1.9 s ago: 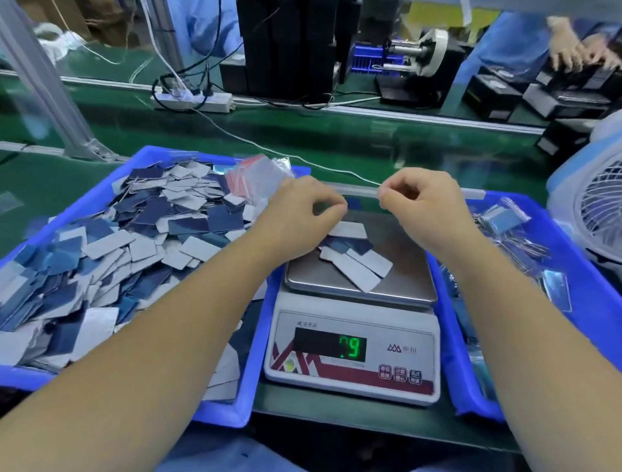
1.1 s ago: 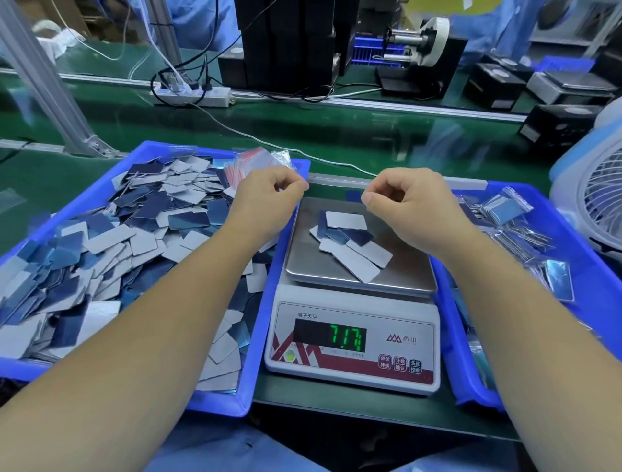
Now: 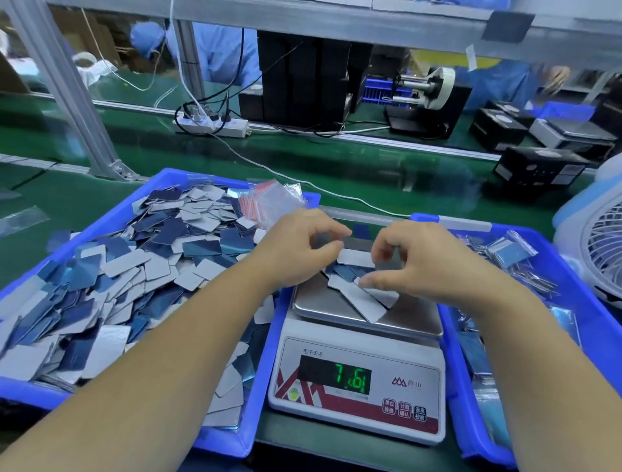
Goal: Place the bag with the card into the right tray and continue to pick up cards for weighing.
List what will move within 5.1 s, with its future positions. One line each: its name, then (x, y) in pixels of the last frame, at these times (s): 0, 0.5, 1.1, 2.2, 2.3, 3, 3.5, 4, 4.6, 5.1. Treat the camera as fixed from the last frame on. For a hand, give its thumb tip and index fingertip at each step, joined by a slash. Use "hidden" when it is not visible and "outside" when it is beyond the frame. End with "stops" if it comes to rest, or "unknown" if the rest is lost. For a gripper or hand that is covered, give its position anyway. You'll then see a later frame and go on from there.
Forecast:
single dark blue card: hidden hidden hidden (360, 272) (360, 272) (360, 272) (360, 272) (360, 268) (357, 269) (360, 287)
left hand: (337, 241)/(350, 232) (264, 249)/(265, 250) (264, 267)/(258, 258) (360, 243)/(364, 241) (364, 246)/(367, 244) (338, 237)/(349, 234) (337, 242)/(346, 235) (356, 314)/(360, 245) (351, 304)/(365, 254) (346, 320)/(354, 266)
right hand: (357, 283)/(377, 265) (352, 272)/(372, 268) (357, 263)/(371, 269) (393, 226)/(400, 243) (394, 227)/(401, 243) (360, 257)/(370, 258) (351, 312)/(346, 241) (357, 337)/(355, 273) (365, 293)/(354, 272) (358, 336)/(343, 271)

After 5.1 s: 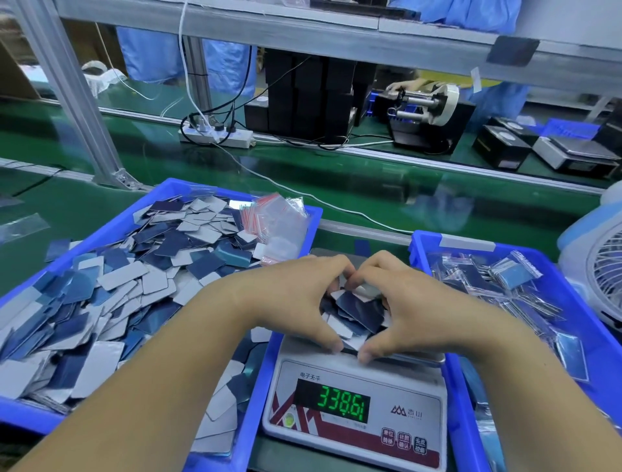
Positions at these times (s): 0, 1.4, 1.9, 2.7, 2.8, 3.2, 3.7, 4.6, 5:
stack of blue and white cards: (356, 313) (372, 286) (372, 270) (361, 265) (359, 267) (363, 278) (367, 281) (362, 273) (347, 277)
left hand: (345, 343)/(355, 287) (363, 334)/(368, 303) (346, 268)/(346, 281) (356, 271)/(353, 252) (357, 277)/(363, 253) (361, 286)/(354, 273) (360, 287)/(356, 275) (361, 276)/(353, 269) (345, 270)/(338, 265)
right hand: (357, 362)/(344, 292) (374, 282)/(379, 275) (382, 272)/(377, 269) (346, 273)/(348, 265) (345, 276)/(347, 261) (361, 271)/(375, 265) (364, 278)/(373, 261) (371, 260)/(376, 255) (436, 206)/(450, 202)

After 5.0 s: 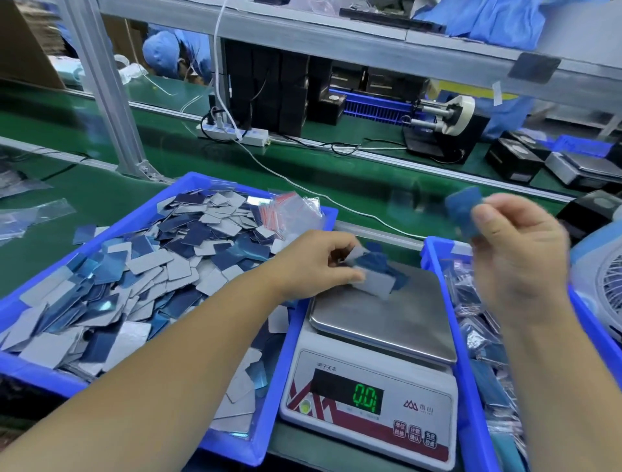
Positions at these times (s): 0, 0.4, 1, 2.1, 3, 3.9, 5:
left hand: (365, 268)/(359, 263) (369, 266)/(365, 265) (372, 275)/(366, 275) (358, 239)/(373, 242) (359, 250)/(363, 255) (378, 281)/(383, 256) (368, 283)/(392, 237)
right hand: (460, 211)/(474, 207) (384, 272)/(389, 269) (378, 282)/(380, 278) (385, 270)/(388, 274) (373, 279)/(374, 266) (392, 265)/(382, 251) (371, 287)/(374, 260)

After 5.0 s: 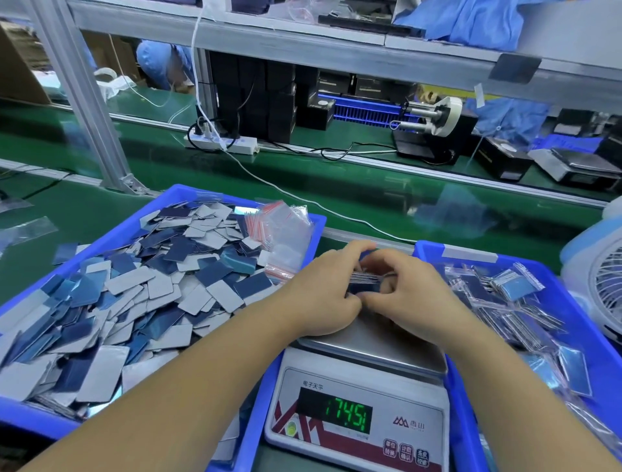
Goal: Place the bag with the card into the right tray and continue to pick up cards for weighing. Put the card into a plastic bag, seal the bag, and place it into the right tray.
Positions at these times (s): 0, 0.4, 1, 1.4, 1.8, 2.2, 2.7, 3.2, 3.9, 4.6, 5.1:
stack of blue and white cards: (367, 282) (368, 282) (345, 274) (371, 297) (371, 295) (371, 295) (371, 295) (370, 301) (357, 289) (376, 261) (375, 261)
small clear zip bag: hidden hidden hidden hidden hidden hidden hidden hidden (281, 240) (336, 234) (321, 215)
left hand: (354, 293)/(376, 245) (350, 280)/(364, 231) (310, 249)/(321, 215) (311, 248)/(324, 225) (291, 232)/(303, 236) (291, 236)/(299, 239) (292, 240)/(299, 241) (254, 226)/(260, 223) (262, 233)/(264, 248) (357, 261)/(357, 250) (334, 237)/(336, 250)
right hand: (356, 298)/(358, 271) (353, 295)/(352, 278) (358, 274)/(345, 265) (364, 300)/(377, 291) (377, 273)/(390, 273) (381, 274)/(395, 281) (360, 276)/(379, 293) (358, 307)/(373, 293) (349, 294)/(342, 284) (371, 259)/(362, 253) (368, 260)/(365, 254)

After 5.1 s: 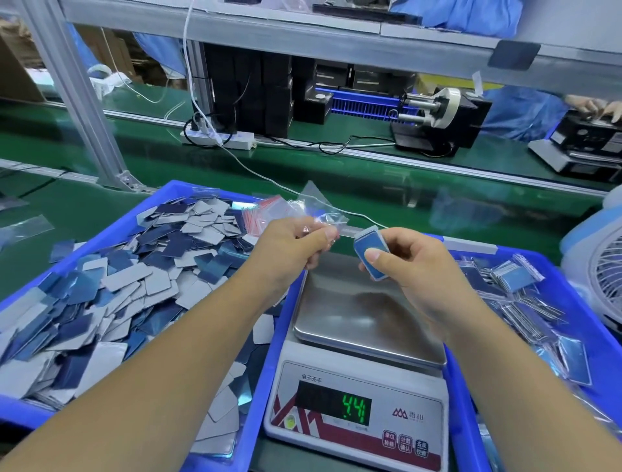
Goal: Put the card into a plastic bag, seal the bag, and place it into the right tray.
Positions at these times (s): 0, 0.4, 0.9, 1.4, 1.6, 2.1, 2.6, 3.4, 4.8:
stack of blue and white cards: (373, 253) (364, 279) (364, 280) (357, 254) (359, 253) (362, 256) (365, 246) (356, 257) (323, 230)
small clear zip bag: (318, 208) (309, 210) (309, 217) (314, 219) (316, 219) (327, 218) (328, 231) (331, 234) (329, 228)
left hand: (332, 230)/(334, 243) (330, 232)/(332, 237) (331, 223)/(301, 250) (340, 217)/(339, 242) (346, 229)/(343, 242) (347, 253)/(354, 241) (346, 238)/(349, 242) (358, 263)/(351, 265) (365, 250)/(367, 236)
right hand: (366, 252)/(363, 246) (351, 284)/(347, 264) (358, 285)/(348, 268) (354, 261)/(346, 244) (356, 259)/(349, 243) (356, 266)/(370, 234) (356, 256)/(371, 234) (345, 276)/(364, 246) (369, 236)/(372, 235)

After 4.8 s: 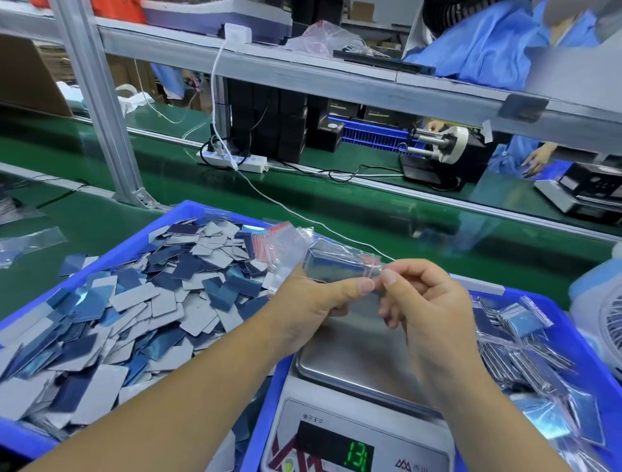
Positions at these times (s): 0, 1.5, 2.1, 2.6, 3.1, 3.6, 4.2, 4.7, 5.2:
stack of blue and white cards: (333, 267) (369, 307) (357, 311) (355, 312) (355, 315) (357, 317) (362, 323) (368, 339) (370, 337)
small clear zip bag: (340, 265) (368, 300) (358, 304) (356, 306) (355, 309) (357, 312) (363, 319) (365, 337) (368, 337)
left hand: (375, 290)/(377, 276) (364, 285)/(365, 280) (350, 282)/(348, 284) (358, 284)/(359, 285) (361, 293)/(357, 292) (364, 294)/(366, 294) (359, 297)/(356, 295) (334, 254)/(339, 256) (334, 264)/(337, 273)
right hand: (379, 275)/(383, 276) (389, 280)/(393, 269) (381, 288)/(385, 276) (372, 286)/(378, 279) (367, 290)/(373, 283) (367, 294)/(375, 284) (376, 293)/(387, 286) (372, 334)/(373, 336) (369, 313)/(378, 326)

